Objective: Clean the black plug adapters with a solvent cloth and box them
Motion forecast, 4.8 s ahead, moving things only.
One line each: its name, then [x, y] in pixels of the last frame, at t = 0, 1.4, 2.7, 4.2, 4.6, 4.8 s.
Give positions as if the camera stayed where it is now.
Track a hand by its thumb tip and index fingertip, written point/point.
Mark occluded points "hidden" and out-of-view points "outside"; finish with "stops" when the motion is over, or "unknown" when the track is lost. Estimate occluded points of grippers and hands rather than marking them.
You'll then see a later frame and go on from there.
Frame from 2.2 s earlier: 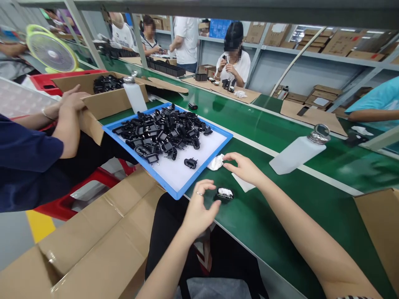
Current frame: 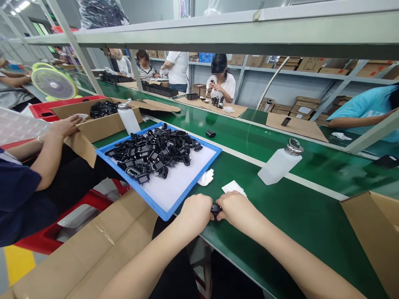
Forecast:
black adapter body: [216, 212] [213, 215] [353, 193] hidden hidden hidden
black pronged plug cap: [216, 208] [215, 208] [356, 192] hidden hidden hidden
black adapter body: [211, 133] [229, 143] [222, 195] [223, 209] stops
left hand: [210, 214]/[209, 214] [214, 213]/[211, 201] [229, 203]/[215, 186] [205, 205]/[204, 188] [177, 179]/[171, 167] [214, 210]/[208, 190]
right hand: [218, 216]/[221, 214] [227, 151]/[231, 138] [369, 192]/[367, 186] unknown

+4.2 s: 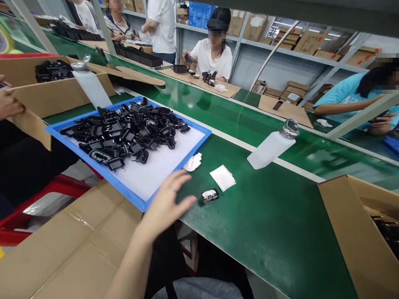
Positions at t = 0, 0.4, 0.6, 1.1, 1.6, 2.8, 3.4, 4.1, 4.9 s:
black adapter body: [209, 196] [209, 196] [209, 196] [208, 194] [207, 196] [200, 198] [209, 195] [209, 195] [202, 195]
black pronged plug cap: hidden hidden hidden hidden hidden hidden hidden [187, 166] [206, 191]
folded white cleaning cloth: [223, 178] [223, 178] [223, 178] [213, 178] [211, 189] [209, 201] [246, 196] stops
left hand: [190, 192]/[189, 173] [158, 163]/[151, 149] [200, 197]/[194, 176] [209, 201]/[205, 191] [210, 202]/[205, 192] [210, 200]/[205, 195] [165, 180]/[163, 170] [181, 171]/[181, 165] [206, 201]/[203, 181]

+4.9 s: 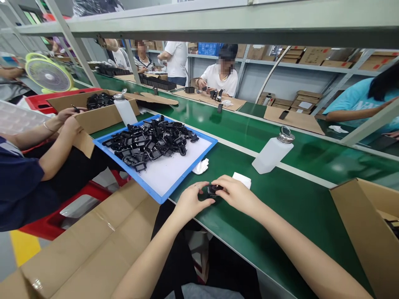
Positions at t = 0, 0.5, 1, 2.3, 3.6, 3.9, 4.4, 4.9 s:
black adapter body: [208, 194] [212, 194] [213, 193] [216, 195] [222, 197] [398, 193] hidden hidden
black pronged plug cap: [212, 190] [216, 190] [216, 190] [217, 192] [225, 196] outside hidden hidden
left hand: [211, 199]/[209, 183] [213, 197]/[214, 188] [214, 195]/[214, 189] [216, 199]/[214, 194] [213, 204]/[212, 194] [208, 203]/[207, 193] unknown
right hand: [219, 189]/[211, 186] [219, 193]/[213, 190] [220, 194]/[214, 190] [218, 200]/[214, 192] [224, 202]/[222, 196] [393, 179]/[385, 176] outside unknown

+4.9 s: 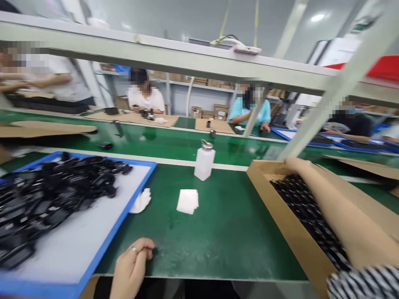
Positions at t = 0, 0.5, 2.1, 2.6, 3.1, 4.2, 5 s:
black adapter body: [106, 146] [106, 146] [123, 152] [124, 229] [147, 240] [144, 237] [150, 229]
folded white cleaning cloth: [188, 201] [188, 201] hidden [187, 202] [180, 200] [173, 294] [181, 208]

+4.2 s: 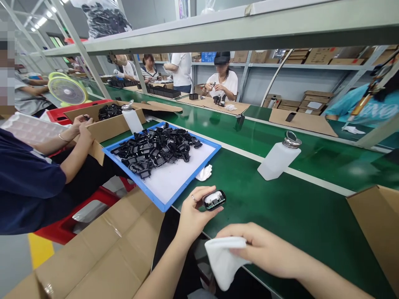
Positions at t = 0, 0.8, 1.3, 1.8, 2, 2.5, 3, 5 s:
black pronged plug cap: hidden hidden [145, 173] [202, 190] [222, 194] [217, 192] [213, 196] [221, 195]
folded white cleaning cloth: [224, 257] [236, 193] stops
left hand: [221, 208]/[217, 188] [218, 205]/[214, 195] [146, 174]/[143, 170] [197, 196]/[197, 189] [215, 205]/[215, 192] [215, 203]/[210, 185] [214, 203]/[212, 189] [216, 205]/[207, 207]
right hand: [230, 243]/[216, 244] [218, 202]/[213, 184] [221, 195]/[216, 178] [215, 205]/[211, 187] [219, 198]/[215, 189] [223, 192]/[220, 191] [218, 197]/[217, 195] unknown

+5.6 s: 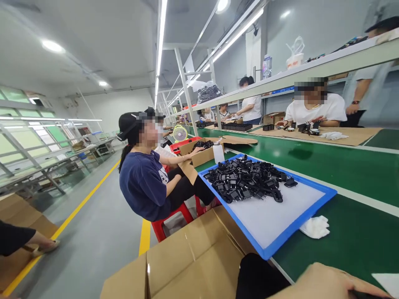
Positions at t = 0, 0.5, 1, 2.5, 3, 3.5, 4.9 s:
folded white cleaning cloth: [388, 284] [388, 284] [388, 284] [388, 284] [388, 284] outside [341, 205]

